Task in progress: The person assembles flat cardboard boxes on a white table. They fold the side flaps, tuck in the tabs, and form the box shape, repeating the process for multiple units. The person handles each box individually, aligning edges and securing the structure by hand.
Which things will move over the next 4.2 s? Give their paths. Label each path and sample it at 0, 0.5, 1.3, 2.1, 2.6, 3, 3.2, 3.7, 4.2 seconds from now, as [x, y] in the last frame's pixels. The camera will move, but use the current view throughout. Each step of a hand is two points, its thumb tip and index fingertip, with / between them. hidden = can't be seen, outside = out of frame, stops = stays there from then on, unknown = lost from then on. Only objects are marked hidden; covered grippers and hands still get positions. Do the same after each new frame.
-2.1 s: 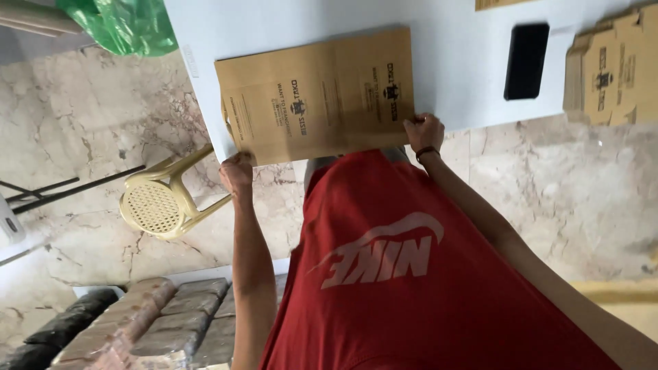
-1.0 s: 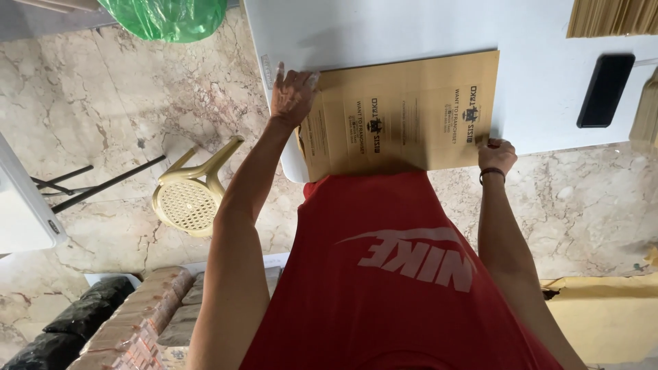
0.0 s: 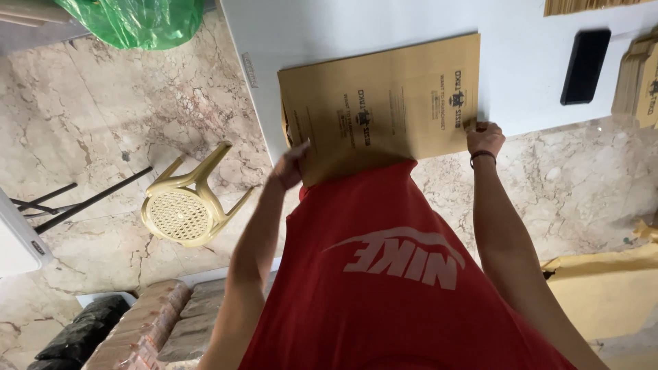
printed die-cut cardboard sheets: [382, 109] [393, 108] [387, 139] [400, 129] [394, 130] [396, 130] [396, 123] [394, 130] [392, 130]
left hand: [313, 142]/[318, 138] [345, 187]/[341, 190] [326, 190]/[320, 185] [468, 140]/[445, 99] [444, 132]/[445, 92] [456, 136]/[445, 93] [448, 137]/[445, 93] [457, 132]/[468, 102] [458, 134]/[463, 106]
right hand: [468, 124]/[477, 126] [474, 125]/[479, 125] [486, 148]/[476, 151] [477, 144]/[477, 152] [475, 148]/[489, 157] [466, 155]/[482, 166] [473, 148]/[492, 155] [473, 82]/[483, 102] [466, 71]/[471, 91]

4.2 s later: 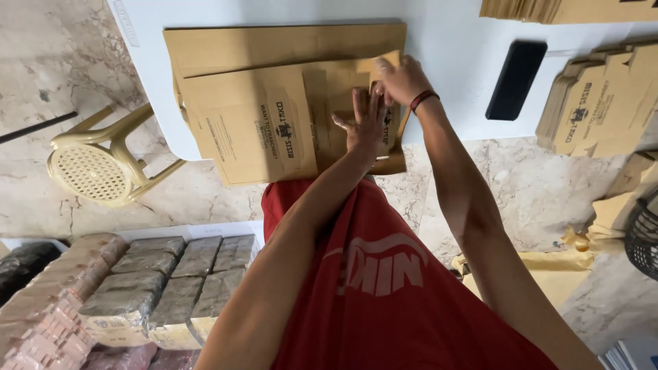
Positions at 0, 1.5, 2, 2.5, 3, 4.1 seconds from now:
printed die-cut cardboard sheets: [298, 118] [301, 133] [314, 127] [313, 121] [323, 122] [320, 118]
left hand: [376, 131]/[384, 101] [314, 129]/[366, 105] [361, 158]/[383, 119] [360, 149]/[387, 112] [339, 140]/[376, 125] [348, 130]/[387, 118]
right hand: [373, 65]/[376, 90] [298, 167]/[296, 152] [353, 166]/[346, 175] [351, 162]/[343, 174] [362, 158]/[350, 172] [368, 154]/[350, 161]

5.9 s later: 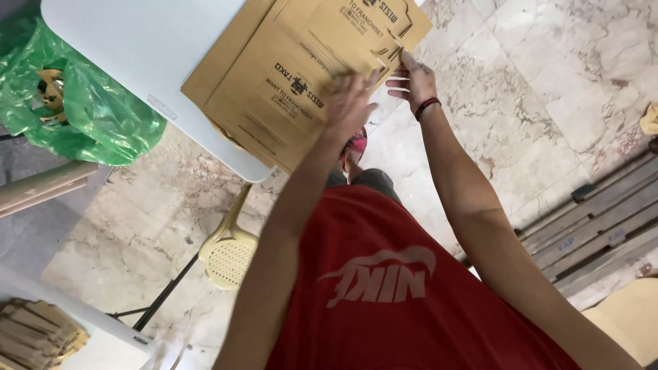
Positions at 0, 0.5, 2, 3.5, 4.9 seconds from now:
printed die-cut cardboard sheets: [317, 62] [321, 65] [291, 94] [294, 89] [311, 66]
left hand: [375, 105]/[373, 68] [375, 83]/[377, 60] [280, 142]/[297, 93] [296, 124]/[293, 75] [325, 113]/[306, 60]
right hand: [402, 49]/[395, 66] [421, 46]/[398, 64] [310, 159]/[311, 159] [342, 134]/[344, 136] [329, 120]/[333, 132]

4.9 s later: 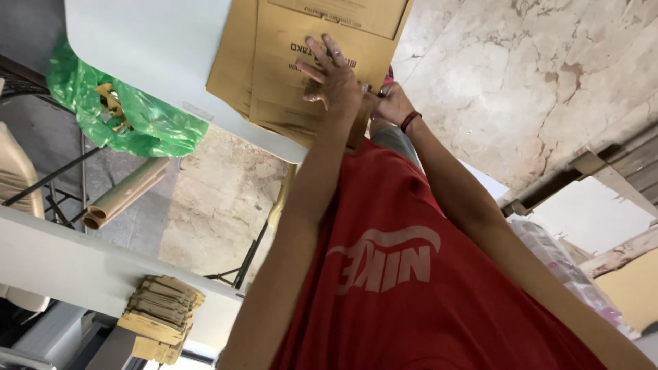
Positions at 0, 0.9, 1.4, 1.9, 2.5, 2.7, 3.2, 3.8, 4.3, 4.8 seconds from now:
printed die-cut cardboard sheets: [329, 41] [322, 53] [319, 41] [319, 45] [316, 48] [316, 50] [322, 50] [325, 39] [351, 27] [383, 23]
left hand: [354, 89]/[322, 37] [358, 72]/[318, 24] [333, 81]/[317, 23] [325, 95]/[309, 42] [332, 99]/[308, 42] [300, 105]/[311, 47] [315, 101]/[314, 60] [294, 28]/outside [299, 11]/outside [317, 23]/[299, 7]
right hand: [359, 98]/[366, 111] [357, 86]/[358, 100] [349, 87]/[358, 112] [345, 89]/[359, 103] [343, 98]/[361, 120] [342, 97]/[359, 126] [340, 103]/[348, 120] [359, 67]/[376, 66] [407, 49]/[405, 47] [418, 4]/outside

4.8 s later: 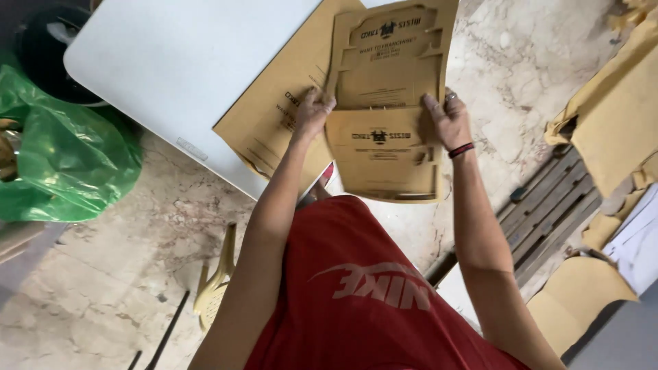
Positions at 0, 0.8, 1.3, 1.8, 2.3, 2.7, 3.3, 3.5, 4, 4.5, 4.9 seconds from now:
printed die-cut cardboard sheets: [389, 105] [314, 116] [310, 108] [306, 108] [308, 112] [311, 114] [319, 118] [315, 111] [316, 108] [312, 104] [321, 112]
left hand: [334, 97]/[314, 86] [266, 162]/[254, 150] [289, 160]/[260, 147] [384, 64]/[335, 49] [370, 80]/[344, 49] [360, 92]/[372, 45] [360, 98]/[373, 51] [353, 88]/[377, 63] [356, 100]/[385, 80] [351, 106]/[375, 72] [344, 104]/[373, 72]
right hand: [424, 95]/[423, 91] [313, 56]/[311, 43] [418, 74]/[410, 79] [408, 57]/[424, 67] [415, 53]/[423, 69] [382, 98]/[375, 107] [378, 96]/[381, 112] [378, 95]/[375, 103] [378, 93]/[374, 101] [373, 88]/[369, 74] [383, 99]/[376, 99]

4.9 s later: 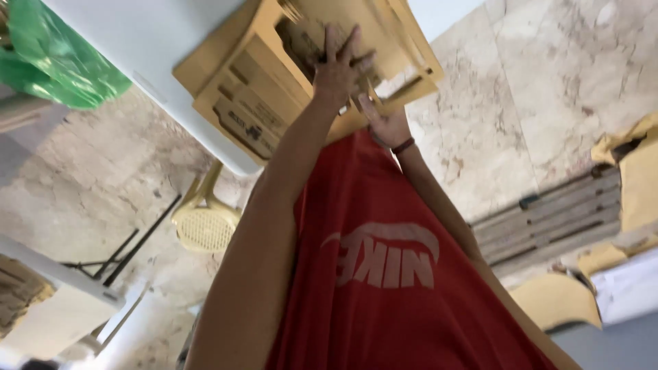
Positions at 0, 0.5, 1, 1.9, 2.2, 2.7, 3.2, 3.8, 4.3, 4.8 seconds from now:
printed die-cut cardboard sheets: [314, 72] [307, 64] [301, 69] [293, 73] [291, 75] [294, 70] [295, 69] [299, 74] [318, 67] [325, 73]
printed cardboard box blank: hidden hidden [351, 38] [348, 29] [348, 33] outside outside outside hidden hidden
left hand: [329, 79]/[375, 48] [361, 76]/[367, 48] [407, 88]/[402, 77] [407, 94]/[395, 73] [408, 102]/[398, 79] [405, 83]/[403, 72] [416, 92]/[399, 64] [345, 176]/[318, 185] [314, 126]/[288, 108] [312, 110]/[285, 79]
right hand: [362, 95]/[358, 90] [426, 42]/[422, 50] [438, 45]/[428, 48] [406, 63]/[411, 59] [394, 62]/[394, 61] outside outside outside [362, 96]/[356, 108] [337, 115]/[335, 108]

